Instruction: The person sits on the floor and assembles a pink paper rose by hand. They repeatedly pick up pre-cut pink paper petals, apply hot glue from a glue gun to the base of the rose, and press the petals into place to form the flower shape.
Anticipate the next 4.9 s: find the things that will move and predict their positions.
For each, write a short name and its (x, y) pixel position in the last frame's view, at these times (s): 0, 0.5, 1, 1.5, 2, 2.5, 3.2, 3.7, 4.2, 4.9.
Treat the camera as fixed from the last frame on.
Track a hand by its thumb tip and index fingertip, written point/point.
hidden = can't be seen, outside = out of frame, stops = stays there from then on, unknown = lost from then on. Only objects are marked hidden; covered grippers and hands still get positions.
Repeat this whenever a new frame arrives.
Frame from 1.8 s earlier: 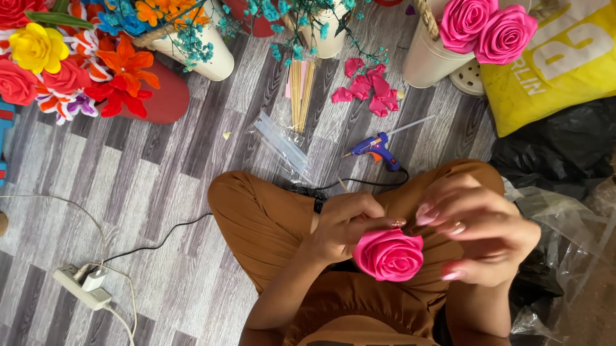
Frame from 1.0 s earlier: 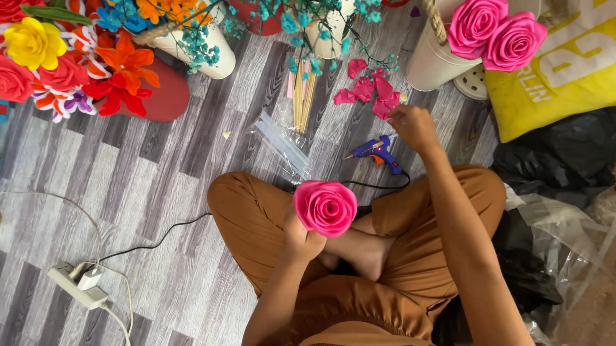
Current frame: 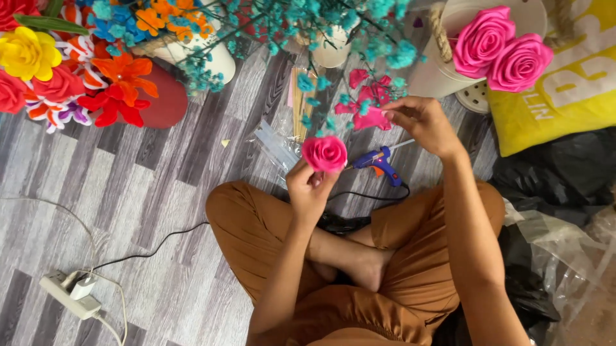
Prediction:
pink rose on a wooden stick: (324, 154) (334, 154) (313, 152) (305, 143) (313, 138) (318, 141) (317, 142) (317, 145) stops
blue hot glue gun: (375, 160) (375, 160) (375, 157) (383, 149) (411, 164) (401, 166) (404, 165) (406, 164) (412, 164) (418, 163)
pink petal: (371, 118) (399, 236) (364, 218) (340, 213) (337, 230) (337, 246) (346, 236) (348, 228) (359, 233) (368, 230)
left hand: (338, 164)/(331, 170) (340, 172)/(341, 171) (336, 171)/(335, 171) (327, 164)/(327, 166) (330, 162)/(330, 166) (333, 163)/(331, 169) (332, 166)/(332, 171) (330, 169)/(329, 175) (331, 170)/(331, 180) (331, 172)/(330, 183)
right hand: (386, 116)/(381, 106) (387, 152)/(375, 147) (372, 166)/(391, 160) (377, 161)/(392, 156) (400, 178)/(419, 185) (392, 178)/(416, 179) (394, 176)/(418, 179) (398, 175)/(424, 177) (404, 174)/(427, 176) (408, 174)/(430, 177)

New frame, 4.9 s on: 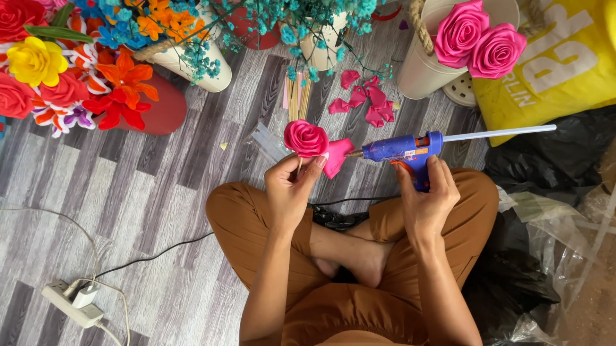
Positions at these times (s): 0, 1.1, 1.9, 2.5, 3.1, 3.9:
pink rose on a wooden stick: (306, 138) (305, 144) (302, 155) (340, 166) (355, 169) (365, 212)
blue hot glue gun: (405, 149) (408, 150) (368, 148) (373, 153) stops
pink petal: (337, 156) (337, 161) (351, 173) (394, 212) (414, 237) (403, 271)
left hand: (322, 161)/(322, 172) (322, 166)/(322, 173) (332, 178)/(328, 190) (367, 204)/(370, 211) (360, 205)/(369, 216) (372, 247)/(381, 228)
right hand: (398, 163)/(420, 165) (401, 164)/(423, 166) (367, 158)/(381, 152) (390, 214)/(363, 190) (396, 227)/(408, 215) (425, 286)/(438, 279)

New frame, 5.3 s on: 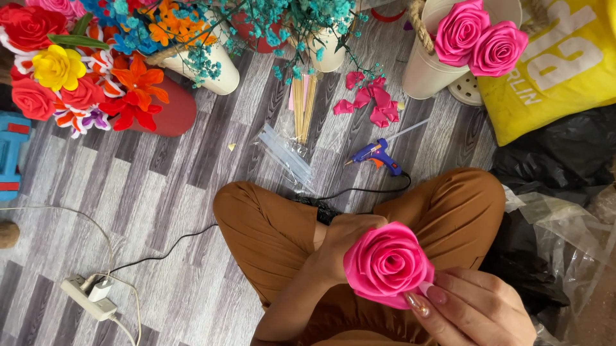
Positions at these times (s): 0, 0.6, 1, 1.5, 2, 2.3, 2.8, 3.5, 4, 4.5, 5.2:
pink rose on a wooden stick: (388, 261) (385, 269) (383, 269) (366, 266) (364, 254) (359, 257) (366, 253) (375, 241) (377, 240) (383, 216) (393, 209)
left hand: (400, 258)/(391, 244) (396, 256)/(379, 252) (397, 255)/(380, 251) (368, 226)/(350, 238) (368, 219)/(349, 230) (362, 215)/(344, 231) (374, 220)/(355, 227) (381, 217)/(358, 215) (377, 210)/(358, 213) (387, 206)/(371, 201) (383, 216)/(371, 205)
right hand: (420, 297)/(421, 299) (414, 299)/(418, 298) (410, 299)/(415, 299) (415, 244)/(382, 226) (402, 249)/(381, 230) (398, 248)/(380, 229) (403, 244)/(387, 224) (417, 233)/(394, 219) (402, 244)/(388, 219) (377, 271)/(407, 182) (368, 229)/(435, 172)

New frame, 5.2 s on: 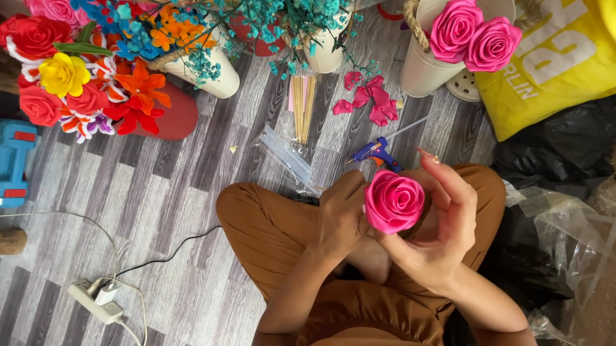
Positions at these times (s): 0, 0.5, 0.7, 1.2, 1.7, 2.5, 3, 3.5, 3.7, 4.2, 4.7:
pink rose on a wooden stick: (394, 202) (394, 205) (392, 207) (389, 203) (391, 192) (368, 201) (386, 234) (377, 202) (372, 198) (373, 203) (382, 209)
left hand: (383, 209)/(372, 200) (383, 215)/(384, 194) (382, 209)/(382, 197) (381, 203)/(384, 192) (375, 197)/(370, 201) (369, 205)/(378, 189) (377, 240)/(391, 229) (373, 207)/(370, 189) (365, 199)/(363, 195) (359, 200)/(358, 201) (363, 211)/(363, 220)
right hand: (369, 222)/(433, 163) (372, 217)/(442, 181) (367, 218)/(438, 181) (369, 215)/(436, 176) (371, 202)/(426, 163) (356, 248)/(412, 177) (398, 254)/(398, 182) (382, 216)/(376, 182) (379, 213)/(366, 184) (380, 215)/(365, 190) (392, 223)/(372, 194)

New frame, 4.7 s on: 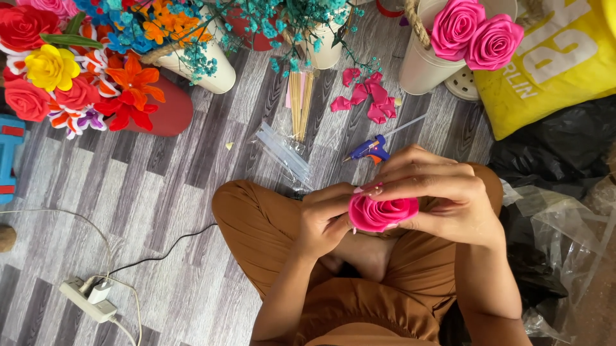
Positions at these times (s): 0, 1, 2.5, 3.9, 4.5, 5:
pink rose on a wooden stick: (382, 209) (388, 222) (376, 199) (305, 214) (283, 193) (329, 129)
pink petal: hidden (377, 87) (377, 87) (377, 87) (365, 83) (372, 136)
left hand: (362, 210)/(362, 219) (365, 214)/(372, 204) (362, 203)/(368, 195) (329, 207)/(329, 203) (326, 200)/(313, 186) (351, 153)/(355, 153)
right hand: (393, 224)/(373, 194) (394, 264)/(381, 195) (391, 220)/(375, 193) (384, 119)/(384, 112) (387, 91)/(388, 91) (395, 157)/(391, 160)

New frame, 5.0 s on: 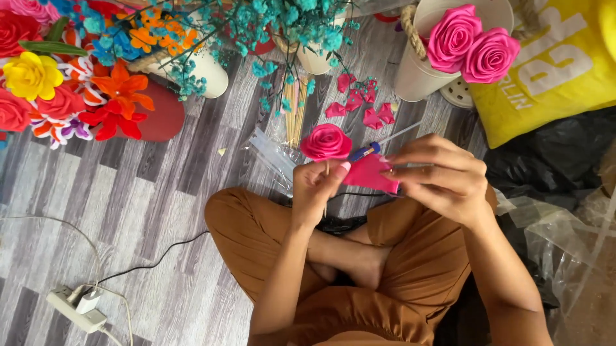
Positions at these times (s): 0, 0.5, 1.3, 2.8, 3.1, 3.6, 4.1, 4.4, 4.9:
pink rose on a wooden stick: (325, 143) (303, 175) (235, 177) (245, 169) (247, 172) (260, 169) (253, 170) (260, 166) (286, 173)
blue hot glue gun: (366, 152) (366, 152) (366, 152) (366, 152) (366, 152) (366, 152) (370, 153) (408, 149) (396, 166)
pink petal: (372, 174) (364, 198) (307, 176) (312, 171) (314, 172) (323, 176) (305, 178) (312, 175) (315, 183)
left hand: (347, 168)/(351, 167) (337, 190)/(333, 188) (290, 184)/(287, 183) (290, 190)/(290, 185) (291, 190)/(292, 186) (304, 189)/(301, 183) (293, 185)/(293, 180) (297, 183)/(299, 179) (303, 190)/(299, 185)
right hand: (393, 179)/(389, 181) (415, 203)/(384, 148) (468, 167)/(477, 168) (435, 173)/(451, 150) (439, 202)/(468, 174) (400, 182)/(417, 178) (366, 163)/(386, 156) (404, 153)/(405, 155) (387, 172)/(403, 159)

